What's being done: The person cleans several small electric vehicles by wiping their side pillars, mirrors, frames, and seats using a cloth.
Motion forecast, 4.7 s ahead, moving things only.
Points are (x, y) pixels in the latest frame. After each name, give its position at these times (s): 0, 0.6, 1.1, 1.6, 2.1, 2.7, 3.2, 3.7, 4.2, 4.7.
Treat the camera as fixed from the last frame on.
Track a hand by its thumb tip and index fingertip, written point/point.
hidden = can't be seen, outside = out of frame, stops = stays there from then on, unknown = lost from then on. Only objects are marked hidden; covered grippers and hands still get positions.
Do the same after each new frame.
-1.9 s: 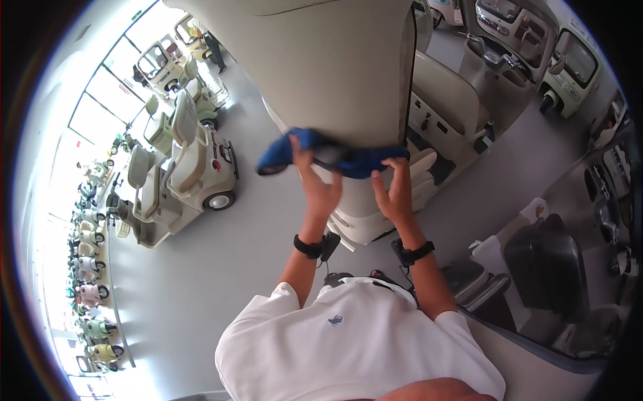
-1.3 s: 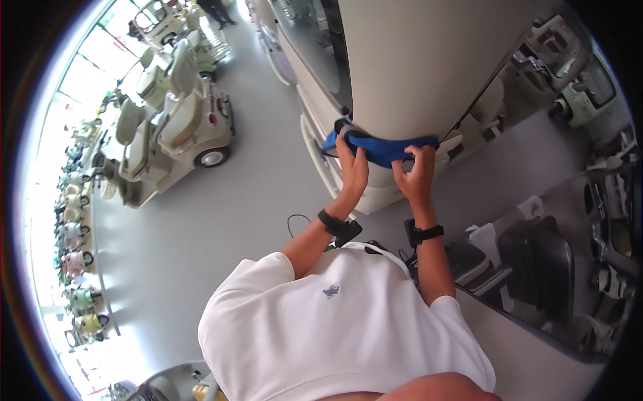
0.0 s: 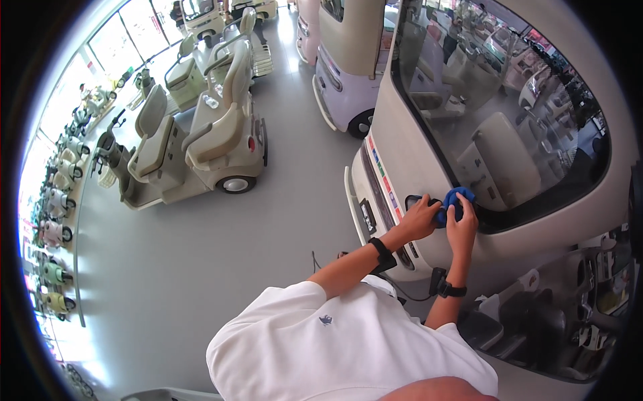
blue and gray cleaning cloth: (449, 205) (423, 152) (407, 124) (403, 123) (374, 106) (235, 95) (234, 86) (230, 91) (227, 107) (249, 66)
left hand: (433, 221)/(443, 204) (415, 155)/(424, 141) (399, 140)/(405, 128) (394, 133)/(404, 120) (363, 110)/(363, 103) (229, 89)/(221, 90) (238, 83)/(225, 91) (237, 88)/(223, 92) (242, 103)/(228, 107) (254, 68)/(246, 62)
right hand: (453, 205)/(459, 194) (432, 180)/(436, 172) (390, 146)/(403, 125) (398, 145)/(410, 124) (371, 116)/(379, 94) (245, 91)/(239, 82) (232, 74)/(229, 67) (229, 80)/(226, 79) (228, 104)/(222, 106) (258, 67)/(251, 64)

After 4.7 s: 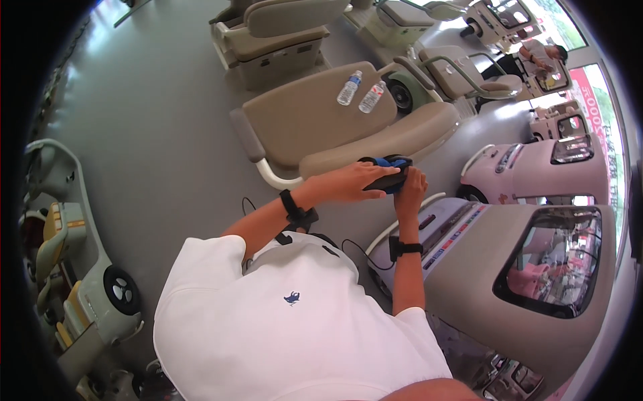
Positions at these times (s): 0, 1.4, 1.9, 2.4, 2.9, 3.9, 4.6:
blue and gray cleaning cloth: (389, 173) (363, 146) (421, 125) (419, 131) (350, 152) (430, 123) (443, 120)
left hand: (378, 198)/(392, 171) (352, 191)/(349, 140) (411, 159)/(409, 115) (399, 171)/(394, 119) (330, 208)/(322, 154) (413, 162)/(426, 125) (428, 144)/(441, 114)
right hand: (397, 182)/(399, 171) (340, 172)/(336, 149) (400, 138)/(399, 128) (390, 147)/(388, 131) (322, 188)/(312, 162) (415, 148)/(418, 124) (442, 148)/(440, 124)

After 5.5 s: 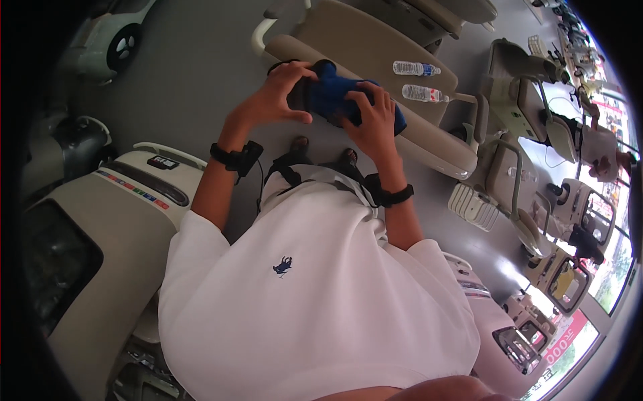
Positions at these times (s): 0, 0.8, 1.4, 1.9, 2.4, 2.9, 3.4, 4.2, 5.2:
blue and gray cleaning cloth: (336, 96) (456, 170) (434, 159) (372, 131) (422, 159) (466, 154) (450, 148) (448, 153) (458, 143)
left hand: (312, 129)/(317, 76) (443, 175)/(477, 173) (425, 168)/(452, 158) (361, 139)/(376, 109) (425, 169)/(450, 162) (461, 164)/(467, 142) (446, 167)/(444, 154) (435, 170)/(440, 154) (449, 161)/(448, 159)
right hand: (341, 118)/(349, 95) (453, 185)/(459, 180) (430, 174)/(431, 175) (377, 178)/(372, 157) (414, 181)/(412, 167) (460, 169)/(460, 164) (456, 160)/(455, 149) (458, 169)/(455, 160) (458, 164)/(464, 146)

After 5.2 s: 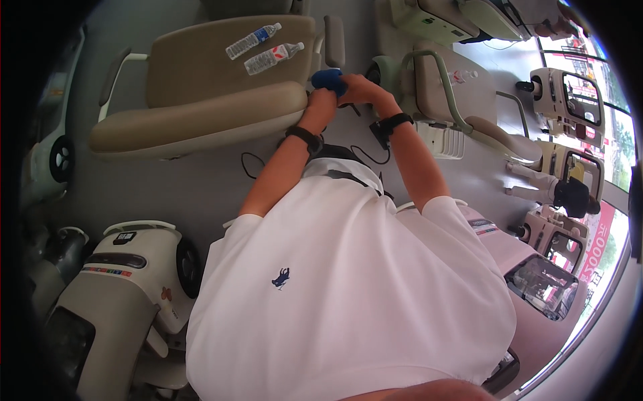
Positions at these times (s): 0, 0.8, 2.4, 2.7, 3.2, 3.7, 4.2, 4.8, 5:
blue and gray cleaning cloth: (327, 81) (321, 76) (432, 94) (429, 79) (434, 80) (440, 109) (435, 100) (328, 101) (319, 114)
left hand: (330, 106)/(327, 106) (327, 97)/(319, 94) (424, 93)/(438, 88) (420, 77)/(433, 73) (422, 77)/(434, 73) (428, 115)/(439, 103) (427, 110)/(427, 94) (339, 132)/(329, 105) (326, 140)/(329, 114)
right hand: (336, 105)/(337, 80) (334, 92)/(333, 80) (422, 101)/(431, 106) (419, 82)/(428, 88) (421, 88)/(436, 85) (428, 125)/(435, 121) (424, 113)/(432, 100) (329, 120)/(323, 100) (326, 135)/(313, 119)

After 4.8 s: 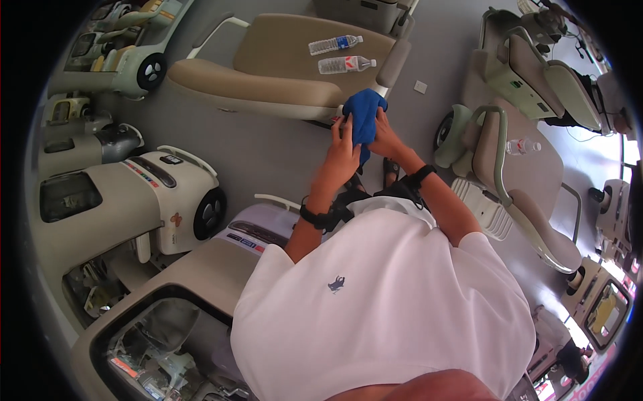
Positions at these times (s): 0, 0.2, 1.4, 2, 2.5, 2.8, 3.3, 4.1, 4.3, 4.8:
blue and gray cleaning cloth: (363, 114) (349, 123) (375, 100) (380, 93) (369, 105) (336, 133) (247, 89) (229, 96) (211, 93) (198, 84)
left hand: (358, 145)/(355, 115) (340, 145)/(344, 120) (365, 131)/(370, 104) (381, 116)/(375, 95) (355, 127)/(364, 116) (316, 136)/(325, 128) (235, 103)/(235, 89) (241, 118)/(222, 101) (230, 112)/(210, 96) (204, 106)/(193, 90)
right hand: (364, 135)/(362, 114) (356, 148)/(349, 129) (391, 126)/(394, 113) (391, 101)/(391, 92) (376, 128)/(374, 121) (345, 142)/(350, 129) (246, 97)/(257, 90) (230, 105)/(222, 88) (210, 99)/(202, 86) (196, 81)/(197, 63)

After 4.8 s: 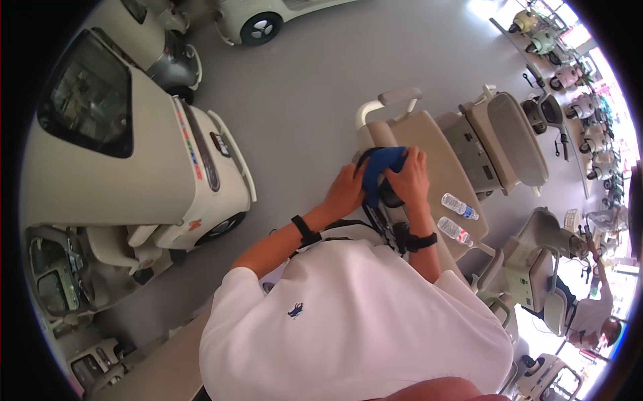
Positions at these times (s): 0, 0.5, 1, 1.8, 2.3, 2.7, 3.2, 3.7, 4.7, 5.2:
blue and gray cleaning cloth: (382, 168) (378, 158) (374, 134) (374, 132) (373, 130) (369, 131) (375, 135) (365, 134) stops
left hand: (361, 190)/(367, 162) (355, 160)/(372, 151) (356, 135)/(373, 121) (353, 136)/(360, 133) (370, 108)/(380, 106) (373, 115)/(385, 117) (395, 131)/(398, 133) (378, 120)/(384, 125) (362, 116)/(378, 126) (376, 123)/(386, 133)
right hand: (387, 169)/(406, 154) (379, 178)/(404, 159) (365, 149)/(396, 137) (362, 139)/(377, 134) (343, 135)/(356, 138) (338, 128)/(353, 138) (353, 128)/(359, 142) (355, 139)/(366, 147) (358, 125)/(367, 137) (374, 133)/(371, 142)

